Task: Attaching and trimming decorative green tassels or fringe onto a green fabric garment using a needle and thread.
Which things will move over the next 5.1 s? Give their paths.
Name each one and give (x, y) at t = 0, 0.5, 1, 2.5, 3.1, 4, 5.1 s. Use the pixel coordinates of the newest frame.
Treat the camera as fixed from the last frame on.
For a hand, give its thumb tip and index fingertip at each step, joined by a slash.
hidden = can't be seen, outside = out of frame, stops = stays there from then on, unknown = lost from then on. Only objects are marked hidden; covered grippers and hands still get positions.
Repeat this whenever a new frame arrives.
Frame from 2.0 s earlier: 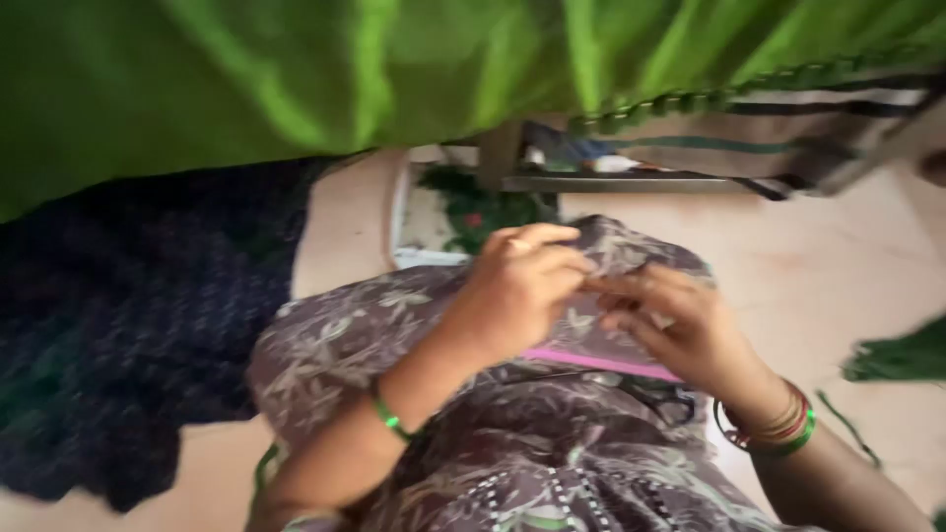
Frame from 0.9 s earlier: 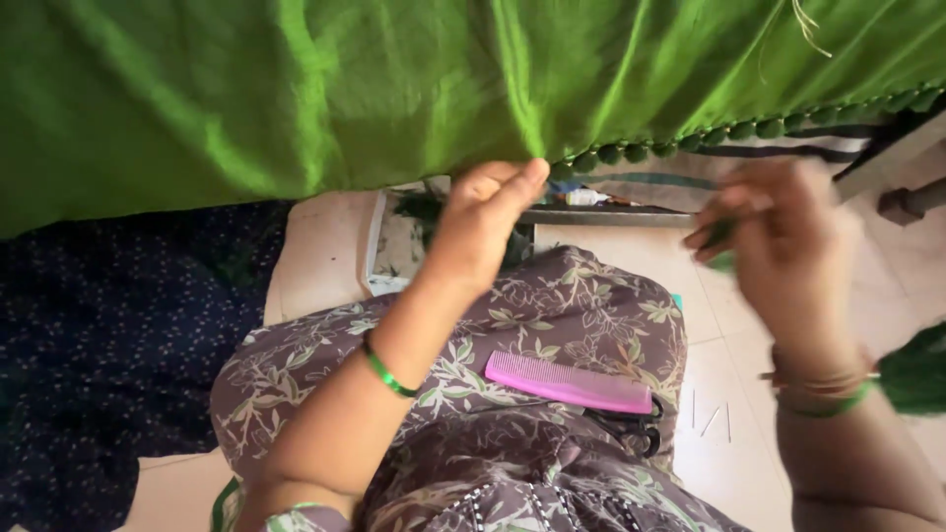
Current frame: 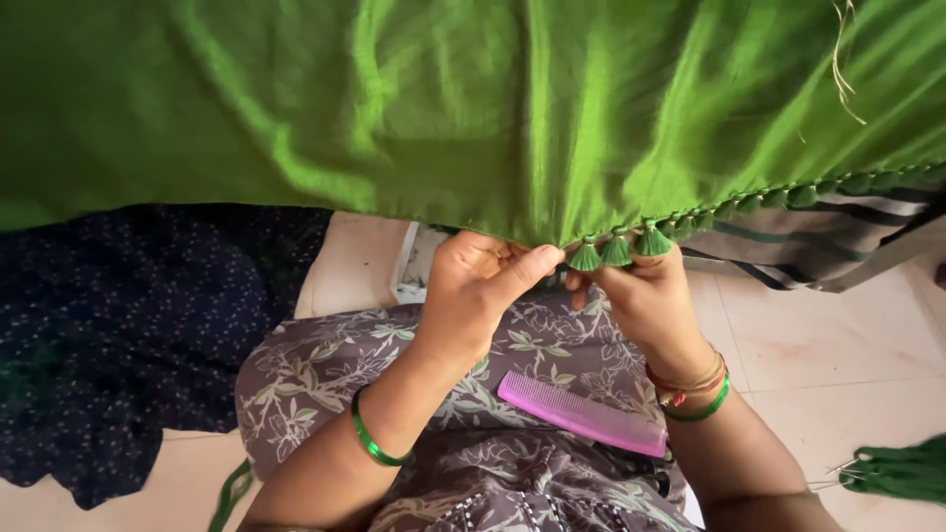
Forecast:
green tassel thread bundle: (584, 301) (564, 298) (543, 295) (565, 261) (563, 259) (569, 282) (676, 328)
green silk fabric with tassels: (458, 115) (460, 121) (449, 114) (482, 75) (478, 94) stops
left hand: (548, 257)/(555, 251) (555, 262)/(571, 258) (544, 257)/(556, 250) (561, 228)/(579, 254) (549, 239)/(549, 280) (563, 204)/(586, 200) (554, 238)/(561, 223)
right hand: (585, 260)/(573, 256) (589, 253)/(576, 258) (580, 254)/(570, 257) (604, 214)/(625, 217) (613, 210)/(621, 208) (624, 186)/(646, 187) unknown

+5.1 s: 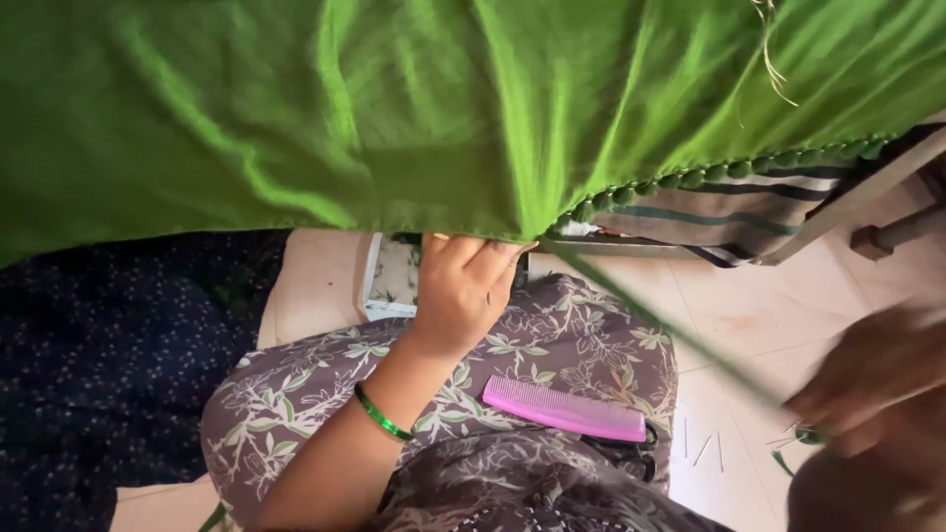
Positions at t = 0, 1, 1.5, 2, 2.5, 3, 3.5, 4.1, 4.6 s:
pink plastic comb: (565, 409) (565, 409) (539, 407) (616, 249) (598, 230) (602, 241) (582, 336) (529, 408) (529, 408)
green tassel thread bundle: (658, 322) (516, 271) (517, 250) (503, 288) (490, 238) (491, 242) (498, 259) (503, 279) (501, 256)
green silk fabric with tassels: (440, 115) (408, 118) (420, 133) (399, 116) (391, 106) (391, 111) (394, 114) (419, 110) (409, 94)
left hand: (525, 245)/(530, 229) (507, 231)/(509, 238) (516, 224)/(522, 232) (503, 220)/(504, 235) (494, 214)/(502, 225) (501, 216)/(506, 230) (499, 218)/(507, 232) (508, 230)/(510, 215) (499, 220)/(508, 234)

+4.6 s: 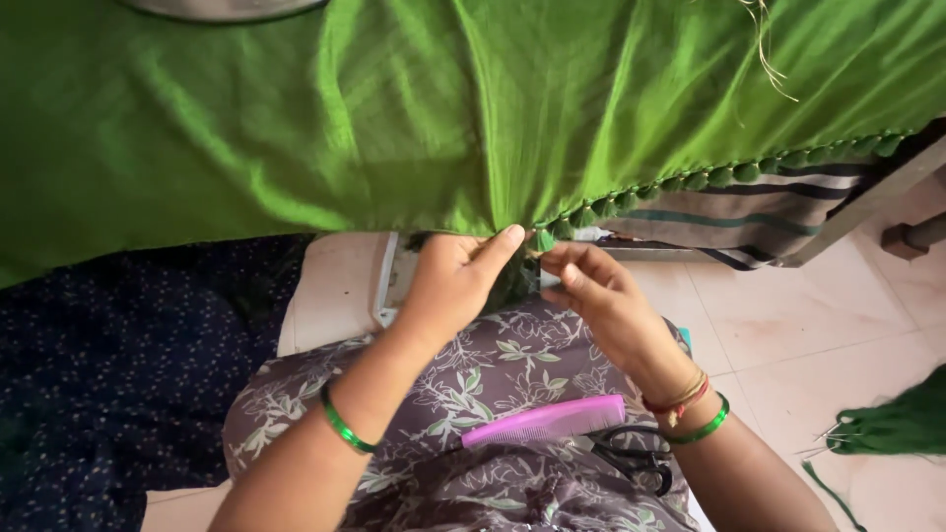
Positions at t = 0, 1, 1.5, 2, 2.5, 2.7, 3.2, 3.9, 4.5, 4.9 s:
green tassel thread bundle: (517, 272) (524, 280) (520, 285) (560, 295) (531, 288) (546, 307) (514, 267) (521, 274) (509, 290) (501, 291)
thin gold thread: hidden hidden hidden hidden (699, 108) (537, 285) (525, 246) (510, 264) (536, 295) (542, 265)
green silk fabric with tassels: (436, 115) (430, 116) (436, 119) (443, 124) (447, 128) (436, 131) (420, 137) (418, 150) (426, 155) (417, 153)
left hand: (517, 237)/(525, 251) (524, 250)/(528, 245) (519, 249)/(522, 242) (541, 252)/(541, 254) (544, 252)/(539, 254) (542, 247)/(550, 253) (503, 234)/(519, 238) (514, 245)/(527, 253) (515, 244)/(517, 256) (515, 246)/(509, 265)
right hand: (566, 270)/(552, 259) (541, 248)/(530, 236) (544, 246)/(529, 262) (648, 238)/(651, 238) (675, 221)/(666, 222) (582, 291)/(562, 279) (895, 283)/(882, 288) (538, 342)/(520, 284) (583, 328)/(579, 274) (595, 320)/(585, 274)

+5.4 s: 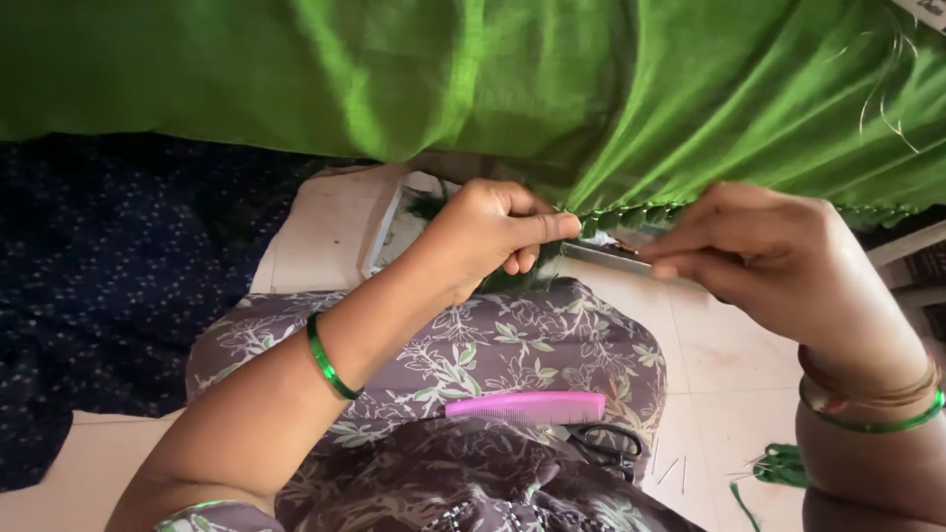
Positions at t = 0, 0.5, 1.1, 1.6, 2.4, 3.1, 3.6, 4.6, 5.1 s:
green tassel thread bundle: (544, 262) (537, 261) (543, 274) (560, 239) (544, 258) (533, 280) (526, 266) (539, 247) (536, 254)
thin gold thread: (591, 245) (598, 236) (553, 231) (549, 223) (550, 278) (596, 225) (541, 197) (565, 225) (545, 209)
green silk fabric with tassels: (473, 81) (479, 87) (489, 82) (488, 83) (497, 96) (476, 87) (463, 72) (490, 48) (486, 42)
left hand: (570, 226)/(560, 235) (560, 210)/(559, 224) (569, 221)/(565, 238) (565, 208)/(575, 219) (569, 213)/(559, 228) (577, 237)/(559, 249) (542, 215)/(547, 204) (546, 220)/(543, 212) (541, 216)/(545, 200)
right hand: (672, 259)/(653, 242) (718, 287)/(712, 290) (588, 296)/(573, 241) (577, 319)/(582, 239) (635, 300)/(636, 239) (624, 210)/(617, 198) (549, 187)/(542, 180) (605, 251)/(584, 237) (559, 185)/(546, 173)

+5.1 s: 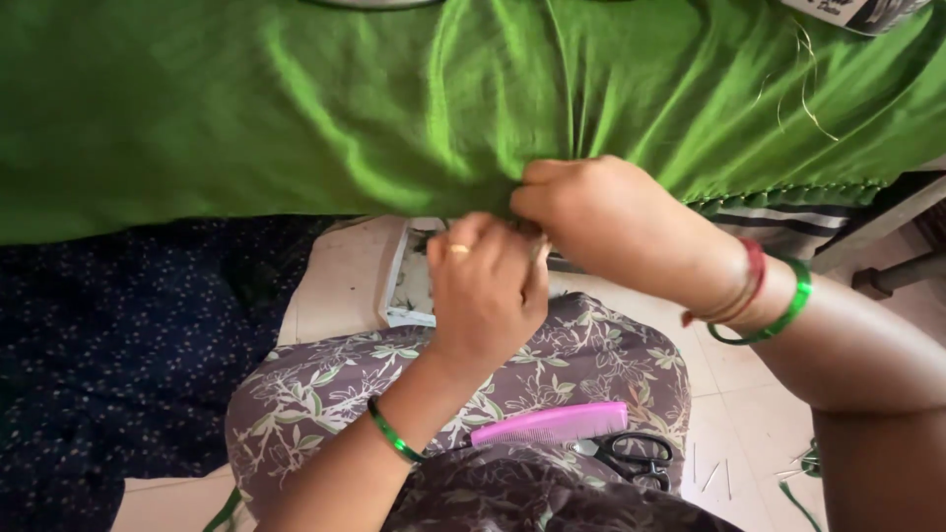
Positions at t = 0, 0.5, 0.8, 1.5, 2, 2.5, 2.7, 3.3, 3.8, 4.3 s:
green tassel thread bundle: (539, 289) (541, 293) (547, 281) (578, 278) (590, 278) stops
thin gold thread: (538, 244) (564, 254) (542, 243) (571, 250) (572, 239) (561, 242) (552, 239) (571, 244) (561, 246) (555, 248)
green silk fabric with tassels: (455, 106) (487, 111) (488, 111) (511, 111) (534, 131) stops
left hand: (536, 250)/(537, 235) (544, 262)/(547, 249) (537, 257)/(527, 247) (562, 262)/(556, 252) (552, 262)/(536, 258) (554, 259)/(547, 254) (532, 247)/(527, 240) (571, 260)/(566, 254) (549, 256)/(547, 256) (543, 255)/(547, 244)
right hand: (548, 219)/(534, 211) (593, 266)/(582, 251) (588, 260)/(553, 248) (587, 248)/(590, 247) (572, 244)/(567, 250) (576, 248)/(572, 254) (578, 247)/(575, 252) (583, 252)/(591, 249) (590, 236)/(589, 210) (572, 244)/(565, 233)

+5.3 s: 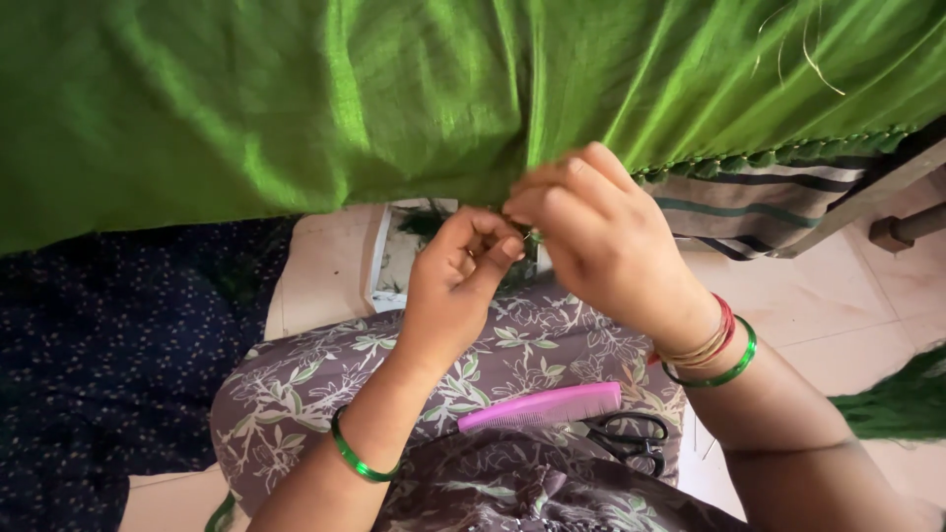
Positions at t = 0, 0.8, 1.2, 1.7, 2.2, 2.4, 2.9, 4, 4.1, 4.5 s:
thin gold thread: (531, 233) (524, 237) (549, 238) (534, 244) (544, 258) (537, 242) (538, 251) (532, 240) (529, 238) (527, 229)
left hand: (517, 245)/(512, 239) (515, 245)/(512, 248) (523, 251)/(519, 252) (529, 268)/(523, 257) (522, 241)/(553, 213) (505, 243)/(516, 216) (517, 236)/(509, 234) (509, 254)/(501, 246) (511, 251)/(502, 244) (508, 214)/(495, 222)
right hand: (538, 219)/(519, 205) (543, 238)/(542, 227) (572, 229)/(571, 215) (542, 227)/(547, 218) (552, 257)/(552, 248) (554, 254)/(555, 247) (554, 257)/(553, 248) (559, 244)/(560, 236) (562, 245)/(556, 235) (574, 243)/(543, 234)

